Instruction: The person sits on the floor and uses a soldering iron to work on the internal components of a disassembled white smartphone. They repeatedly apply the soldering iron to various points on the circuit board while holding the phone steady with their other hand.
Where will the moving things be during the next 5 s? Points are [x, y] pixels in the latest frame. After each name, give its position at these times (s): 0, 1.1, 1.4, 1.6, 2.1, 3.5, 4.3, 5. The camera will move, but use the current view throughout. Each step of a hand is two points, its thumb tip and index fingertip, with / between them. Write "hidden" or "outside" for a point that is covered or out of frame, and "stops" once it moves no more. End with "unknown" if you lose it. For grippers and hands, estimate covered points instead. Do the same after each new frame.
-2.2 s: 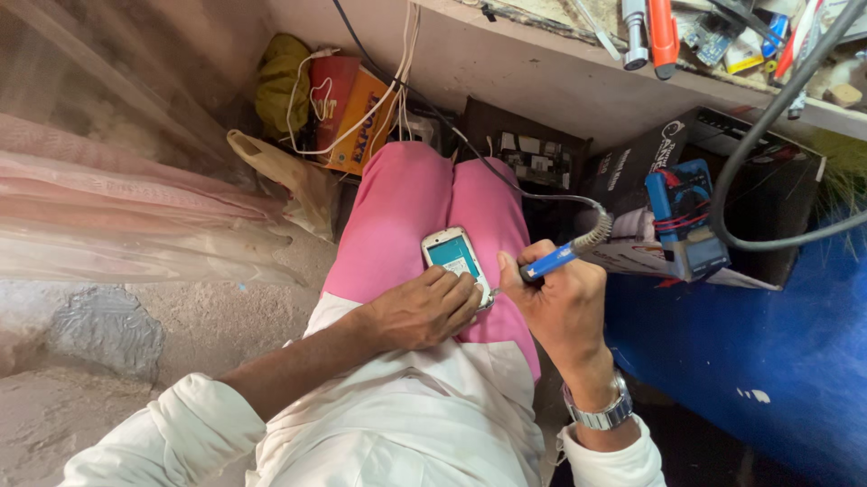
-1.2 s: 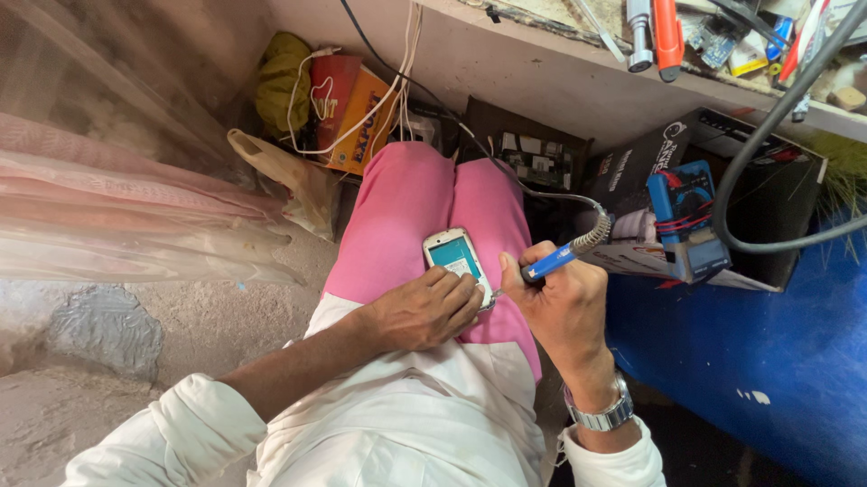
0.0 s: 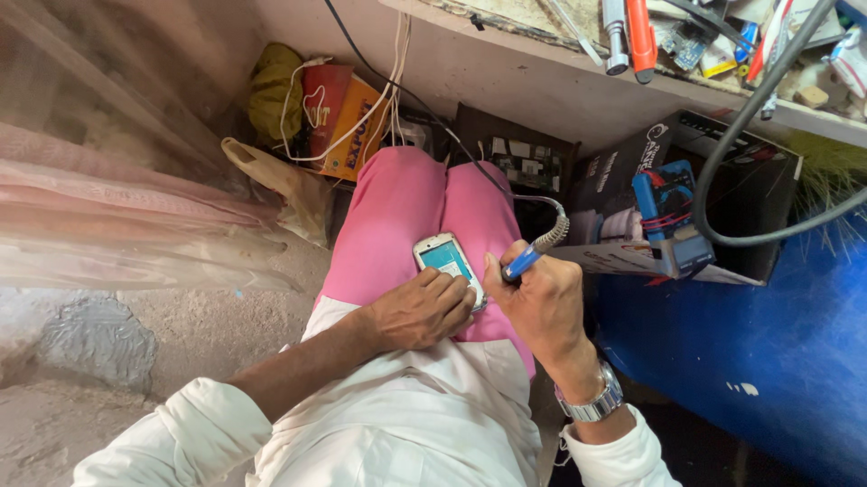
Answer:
disassembled white smartphone: [448, 272] [448, 271] [448, 278] [447, 281] [446, 280] [362, 289] stops
blue soldering iron: [515, 268] [519, 262] [517, 266] [517, 269] [513, 267] [396, 272] [395, 276] [388, 280]
left hand: [464, 324]/[469, 296] [456, 315]/[459, 292] [447, 324]/[468, 297] [448, 325]/[469, 299] [449, 325]/[466, 303] [391, 330]/[384, 301] [393, 332]/[384, 304] [392, 331]/[381, 310]
right hand: [485, 260]/[511, 275] [491, 254]/[515, 267] [491, 257]/[515, 273] [489, 260]/[513, 274] [485, 258]/[510, 277] [372, 268]/[402, 279] [374, 273]/[402, 283] [367, 282]/[399, 289]

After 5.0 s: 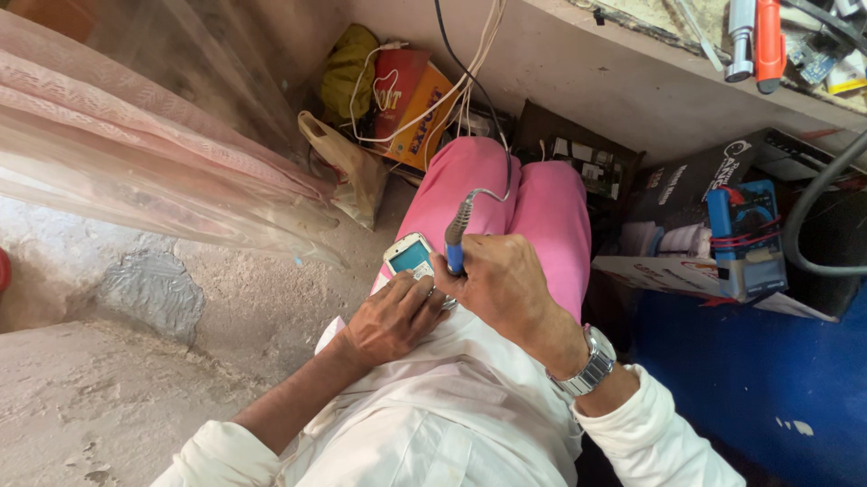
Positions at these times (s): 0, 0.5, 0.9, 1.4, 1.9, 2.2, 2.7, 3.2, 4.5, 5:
left hand: [445, 314]/[438, 291] [444, 314]/[437, 292] [444, 314]/[438, 289] [444, 313]/[436, 290] [446, 319]/[439, 283] [424, 306]/[429, 281] [430, 312]/[439, 285] [443, 310]/[435, 285] stops
right hand: [435, 260]/[466, 271] [431, 260]/[461, 265] [426, 259]/[455, 264] [429, 255]/[463, 267] [436, 247]/[464, 258] [434, 244]/[463, 252] [434, 249]/[463, 261] [433, 252]/[460, 259] [423, 259]/[451, 264] [420, 262]/[449, 265]

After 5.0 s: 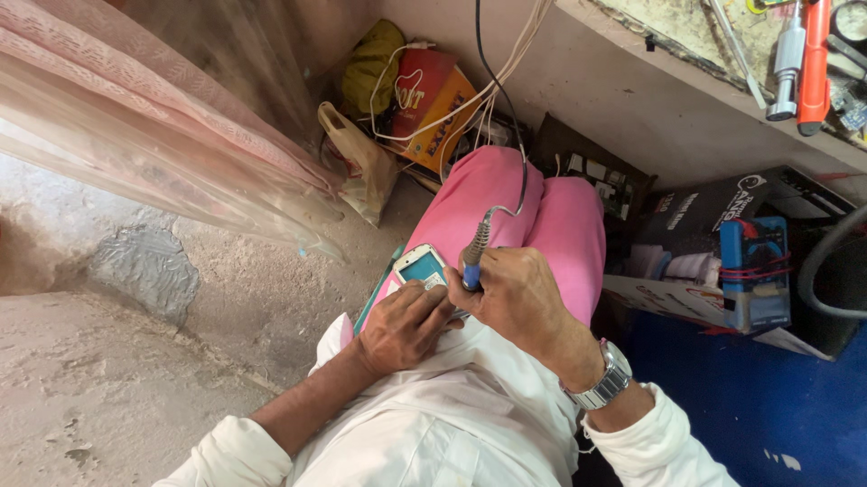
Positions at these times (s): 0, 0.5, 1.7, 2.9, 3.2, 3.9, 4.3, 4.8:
disassembled white smartphone: [429, 279] [429, 278] [424, 275] [427, 282] [428, 283] [498, 261] [563, 253] [549, 257]
blue soldering iron: [470, 276] [467, 279] [450, 289] [468, 289] [470, 288] [569, 263] [648, 260] [659, 257]
left hand: [460, 324]/[452, 297] [459, 323]/[452, 296] [436, 326]/[447, 304] [455, 329]/[452, 303] [454, 329]/[452, 304] [527, 310]/[533, 285] [572, 290]/[590, 268] [575, 302]/[565, 266]
right hand: [447, 272]/[477, 279] [442, 278]/[476, 285] [443, 293]/[456, 280] [443, 286]/[472, 291] [445, 285]/[472, 287] [537, 251]/[567, 267] [611, 244]/[641, 263] [622, 237]/[649, 257]

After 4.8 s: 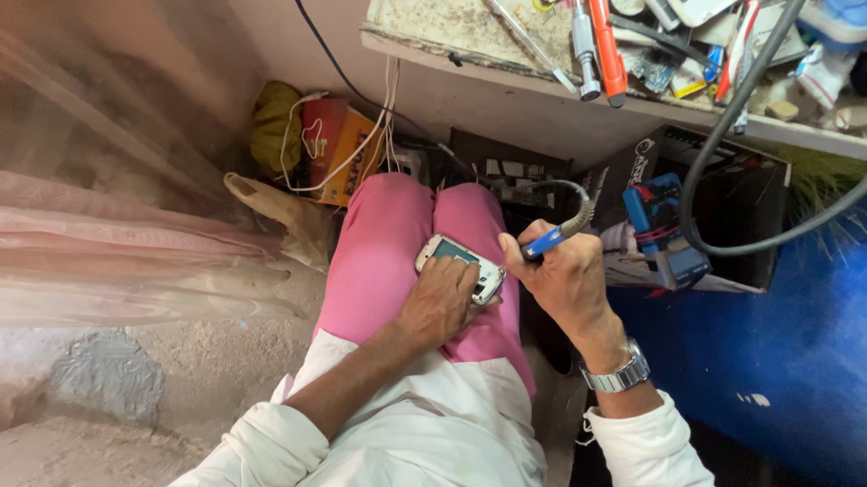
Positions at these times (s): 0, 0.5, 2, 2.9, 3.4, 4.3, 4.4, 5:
blue soldering iron: [536, 248] [531, 255] [528, 259] [526, 263] [527, 264] [529, 265] [530, 265] [529, 254]
right hand: [500, 238]/[529, 250] [499, 242]/[528, 261] [496, 242]/[521, 260] [494, 247]/[520, 265] [494, 249]/[519, 265] [494, 249]/[518, 264] [495, 249]/[519, 264] [495, 244]/[522, 256]

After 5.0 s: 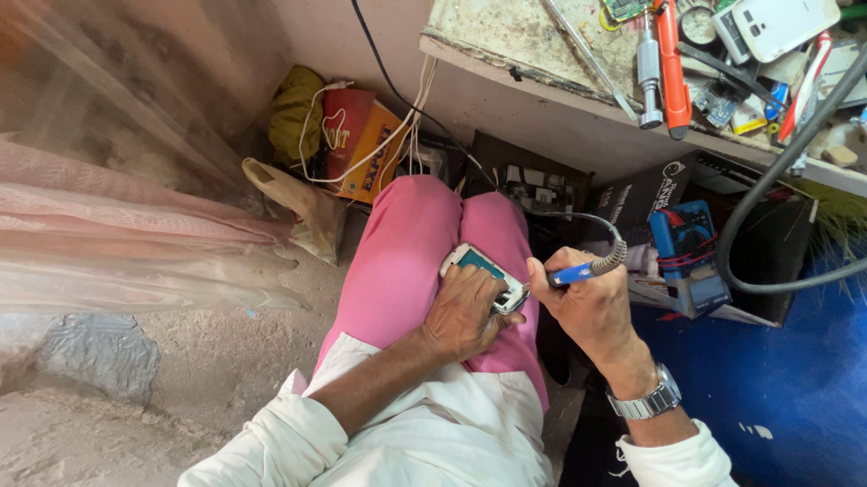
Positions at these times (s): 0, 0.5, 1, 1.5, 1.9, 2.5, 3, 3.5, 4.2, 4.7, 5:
disassembled white smartphone: [485, 279] [483, 279] [485, 282] [492, 300] [486, 332] [485, 361] [479, 384] [487, 388] [480, 404] stops
blue soldering iron: [564, 276] [561, 267] [575, 268] [672, 362] [622, 366] [542, 315] [527, 326] [535, 335] [525, 353] [525, 353] [532, 365]
left hand: [521, 323]/[506, 289] [521, 324]/[507, 291] [519, 326]/[507, 298] [510, 349]/[508, 319] [510, 395]/[494, 347] [482, 404]/[485, 351] [482, 426]/[481, 355] [486, 425]/[485, 374] [473, 415]/[472, 397] [467, 397]/[467, 392] [459, 426]/[458, 401]
right hand: [529, 262]/[556, 277] [525, 256]/[551, 271] [536, 256]/[559, 271] [642, 352]/[654, 321] [633, 376]/[618, 350] [529, 325]/[520, 291] [508, 326]/[501, 299] [518, 335]/[511, 309] [512, 345]/[500, 323] [512, 346]/[502, 321] [520, 373]/[522, 336]

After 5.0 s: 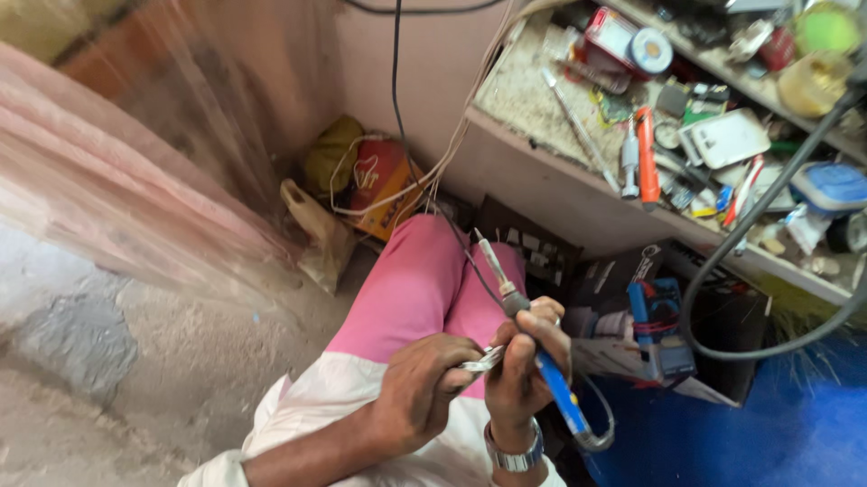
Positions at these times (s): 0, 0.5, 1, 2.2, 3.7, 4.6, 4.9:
disassembled white smartphone: [482, 360] [426, 351] [439, 342] [488, 314] [473, 252] [485, 266] [484, 269]
blue soldering iron: [531, 335] [545, 296] [517, 315] [528, 330] [521, 273] [551, 306] [574, 337]
left hand: [468, 375]/[468, 359] [437, 424]/[430, 398] [438, 347]/[420, 282] [493, 304]/[497, 298] [499, 268]/[505, 252] [489, 259]/[497, 245] [481, 262]/[493, 250]
right hand: [521, 339]/[525, 314] [533, 294]/[536, 266] [479, 318]/[506, 293] [500, 317]/[532, 302] [504, 271]/[528, 246] [540, 296]/[551, 280] [560, 325]/[567, 314]

